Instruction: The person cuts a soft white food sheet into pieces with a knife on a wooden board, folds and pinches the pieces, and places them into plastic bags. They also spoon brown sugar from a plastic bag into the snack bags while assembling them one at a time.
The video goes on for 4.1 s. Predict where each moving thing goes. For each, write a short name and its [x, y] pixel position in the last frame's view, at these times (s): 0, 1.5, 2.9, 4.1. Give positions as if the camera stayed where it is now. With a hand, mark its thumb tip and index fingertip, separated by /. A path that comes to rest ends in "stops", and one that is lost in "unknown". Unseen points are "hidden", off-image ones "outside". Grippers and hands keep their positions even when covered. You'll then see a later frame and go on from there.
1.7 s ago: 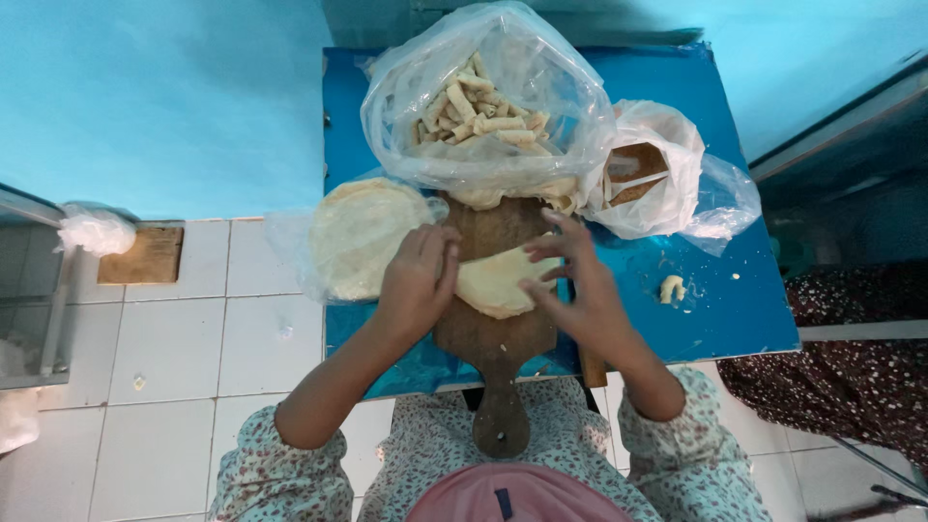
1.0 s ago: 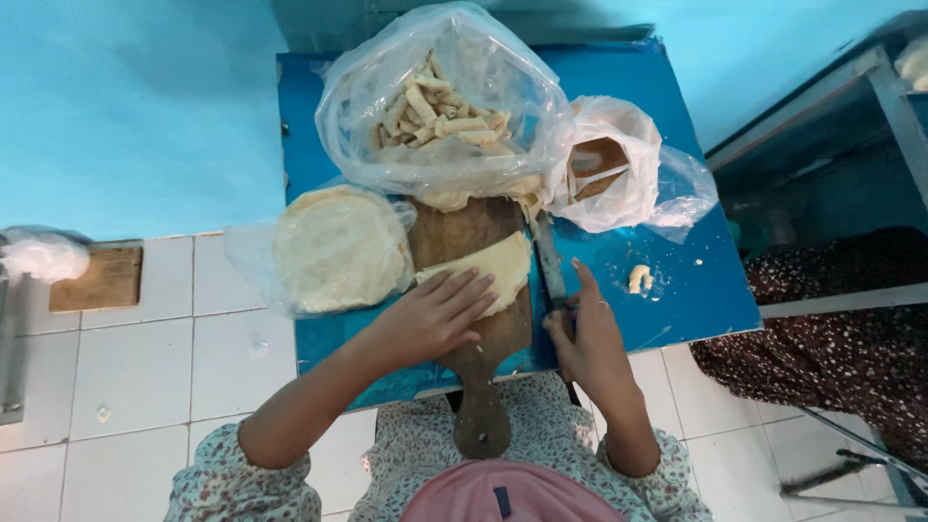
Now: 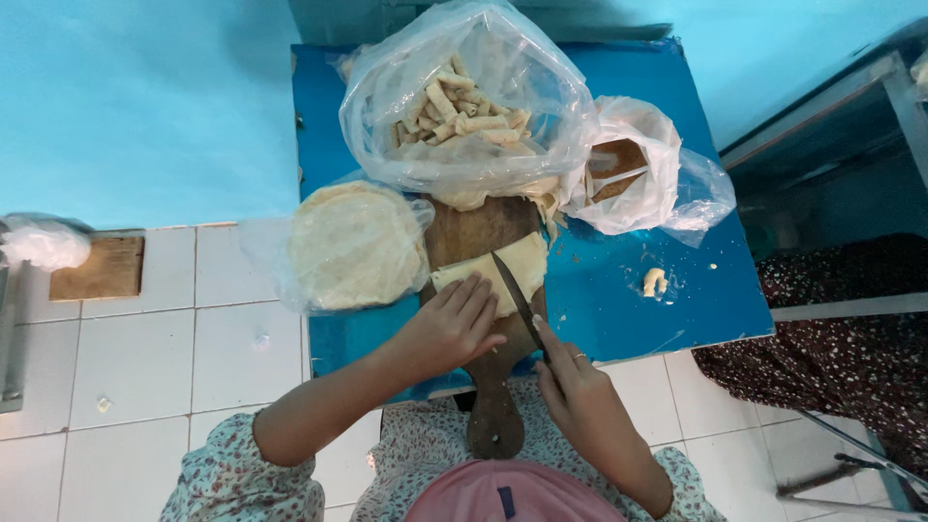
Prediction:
knife with wooden handle: [534, 328] [520, 301] [516, 301] [526, 317]
right hand: [540, 371]/[541, 315] [546, 356]/[529, 293] [534, 362]/[525, 296] [550, 396]/[537, 322]

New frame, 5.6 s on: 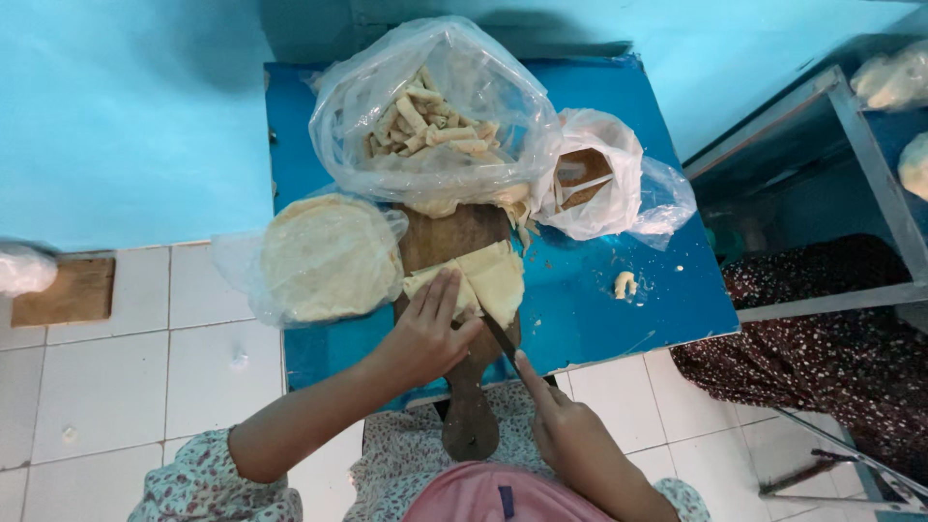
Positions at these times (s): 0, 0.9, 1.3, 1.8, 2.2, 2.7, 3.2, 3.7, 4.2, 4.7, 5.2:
knife with wooden handle: [513, 355] [567, 291] [575, 307] stops
folded stack of pale wrappers: [439, 290] [451, 291] [458, 289] [450, 290] [453, 290] [456, 301] [435, 247] [433, 240] [413, 230] stops
folded stack of pale wrappers: [496, 280] [496, 280] [501, 288] [482, 280] [487, 280] [508, 283] [523, 280] [490, 275] [428, 241] [427, 241] [481, 242]
left hand: [467, 343]/[467, 317] [460, 296]/[439, 265] [458, 297]/[441, 265] [455, 300]/[436, 268] [458, 295]/[444, 260] [462, 302]/[462, 272] [449, 229]/[443, 212] [418, 263]/[427, 240] [402, 232]/[405, 212] [411, 239]/[410, 228] [451, 270]/[443, 255]
right hand: [540, 423]/[528, 353] [555, 308]/[569, 255] [510, 305]/[491, 272] [481, 275]/[454, 244] [485, 287]/[449, 234] [515, 290]/[478, 238] [541, 284]/[502, 234] [510, 284]/[485, 229] [435, 243]/[422, 210] [435, 237]/[432, 216] [501, 238]/[515, 195]

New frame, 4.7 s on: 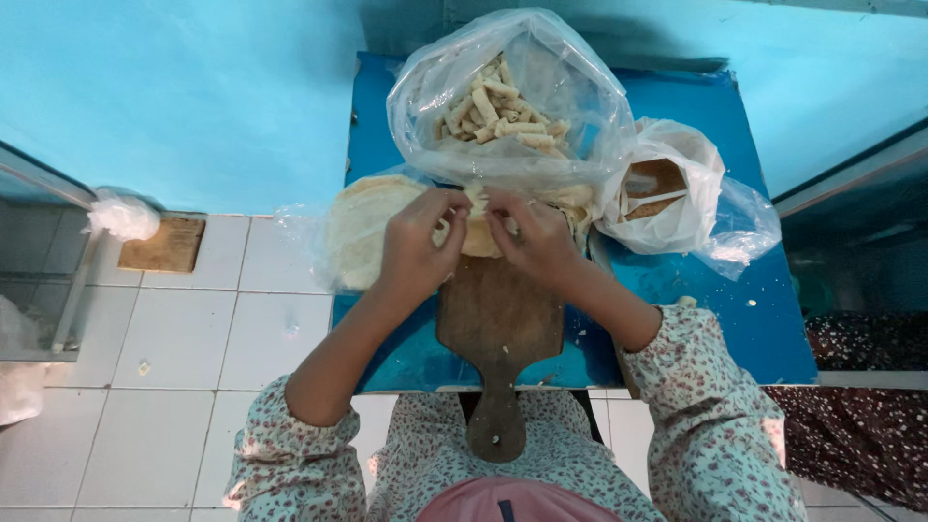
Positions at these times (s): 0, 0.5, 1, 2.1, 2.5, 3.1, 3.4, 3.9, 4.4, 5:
folded stack of pale wrappers: [481, 228] [538, 235] [529, 263] [490, 227] [497, 237] [513, 234] [528, 229] [529, 231] [531, 241] [518, 247]
thin wrapper wedge: hidden hidden hidden [553, 237] [576, 213] stops
left hand: [466, 213]/[466, 202] [500, 251]/[494, 236] [515, 265]/[509, 266] [476, 218]/[477, 219] [476, 219]/[488, 220] [490, 246]/[498, 220] [506, 261]/[516, 227] [514, 260]/[522, 233] [541, 289]/[529, 259] [515, 254]/[511, 252]
right hand: [489, 218]/[490, 195] [556, 226]/[577, 183] [554, 245]/[562, 203] [560, 270]/[547, 228] [558, 239]/[553, 208] [543, 239]/[558, 214] [527, 249]/[548, 217] [540, 251]/[561, 210] [543, 256]/[557, 213] [571, 233]/[577, 203]

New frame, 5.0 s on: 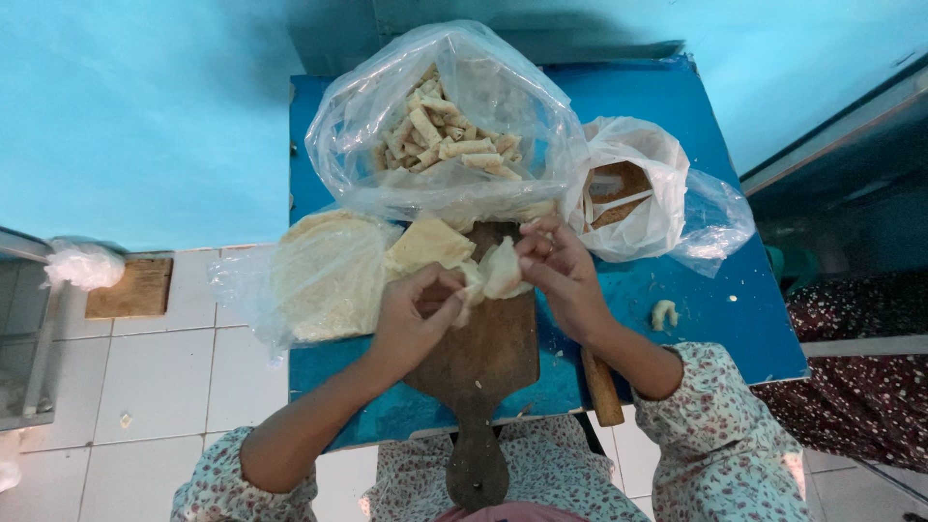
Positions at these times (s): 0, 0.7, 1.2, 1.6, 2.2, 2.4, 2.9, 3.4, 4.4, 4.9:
folded stack of pale wrappers: [428, 248] [428, 248] [428, 248] [428, 248] [428, 248] [428, 248] [428, 248] [428, 248] [447, 250] [435, 246]
folded stack of pale wrappers: [467, 289] [466, 310] hidden hidden hidden hidden hidden hidden hidden hidden
thin wrapper wedge: hidden hidden [474, 323] [482, 321] [480, 304] [482, 300] [494, 300] [512, 299] stops
thin wrapper wedge: hidden hidden hidden hidden hidden hidden hidden hidden [438, 229] [491, 310]
left hand: [464, 297]/[461, 294] [465, 295]/[476, 277] [490, 291]/[481, 255] [493, 296]/[485, 257] [465, 324]/[458, 311] [463, 318]/[458, 312] [474, 308]/[455, 276] [486, 313]/[488, 300] [413, 238]/[409, 236] [481, 307]/[481, 301]
right hand: [524, 266]/[527, 232] [500, 306]/[514, 252] [535, 282]/[537, 229] [532, 287]/[532, 239] [518, 286]/[521, 246] [505, 318]/[501, 256] [512, 316]/[505, 253] [523, 308]/[517, 256] [525, 284]/[532, 244] [504, 313]/[520, 258]

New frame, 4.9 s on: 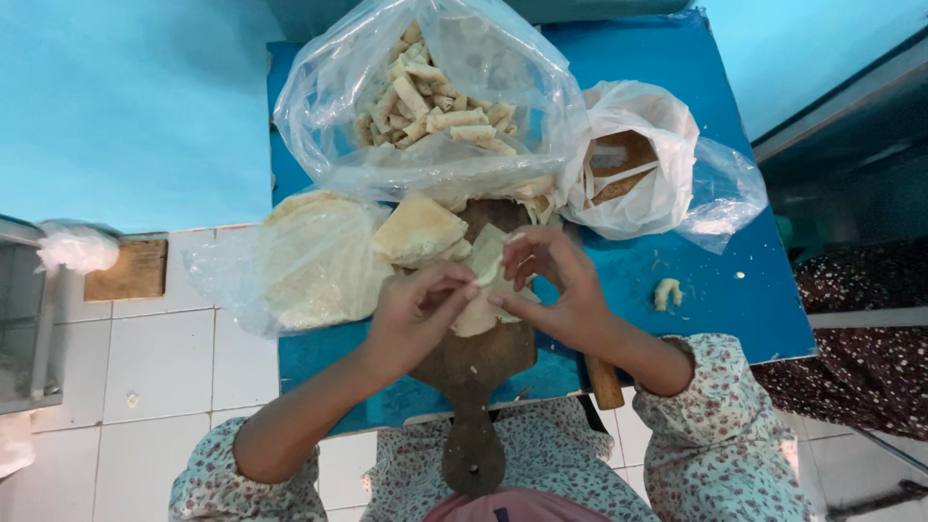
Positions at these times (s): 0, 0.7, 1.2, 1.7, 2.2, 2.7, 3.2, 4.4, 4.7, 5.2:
thin wrapper wedge: [480, 299] [504, 272] [483, 296] [486, 305] [492, 300] [497, 310] stops
thin wrapper wedge: hidden [439, 260] [394, 233] [394, 233] [394, 233] [400, 230] [417, 253] [501, 335] stops
left hand: [471, 294]/[471, 288] [409, 259]/[412, 244] [461, 299]/[451, 294] [471, 303]/[467, 281] [474, 310]/[474, 269] [403, 246]/[388, 217] [404, 272]/[408, 256] [471, 352]/[477, 332] [468, 344]/[476, 328] [462, 340]/[470, 326]
right hand: [495, 301]/[512, 242] [521, 282]/[527, 219] [509, 298]/[510, 243] [495, 304]/[495, 248] [510, 304]/[506, 261] [506, 291]/[513, 249] [498, 299]/[513, 236] [673, 331]/[656, 292] [703, 337]/[686, 297] [704, 337]/[685, 317]

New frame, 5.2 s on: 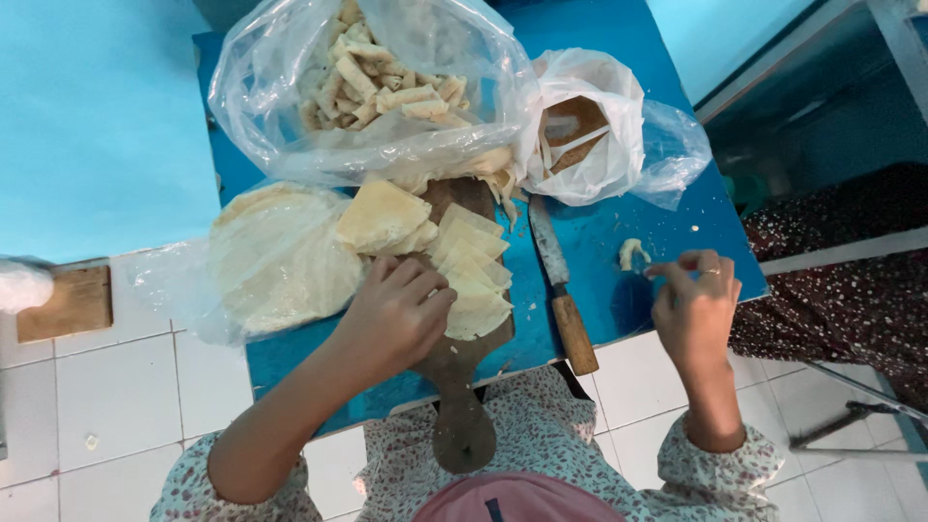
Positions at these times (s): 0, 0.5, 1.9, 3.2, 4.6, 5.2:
right hand: [670, 287]/[651, 270] [615, 289]/[581, 252] [501, 280]/[450, 258] [489, 259]/[435, 245] [491, 253]/[443, 227] [669, 304]/[634, 264]

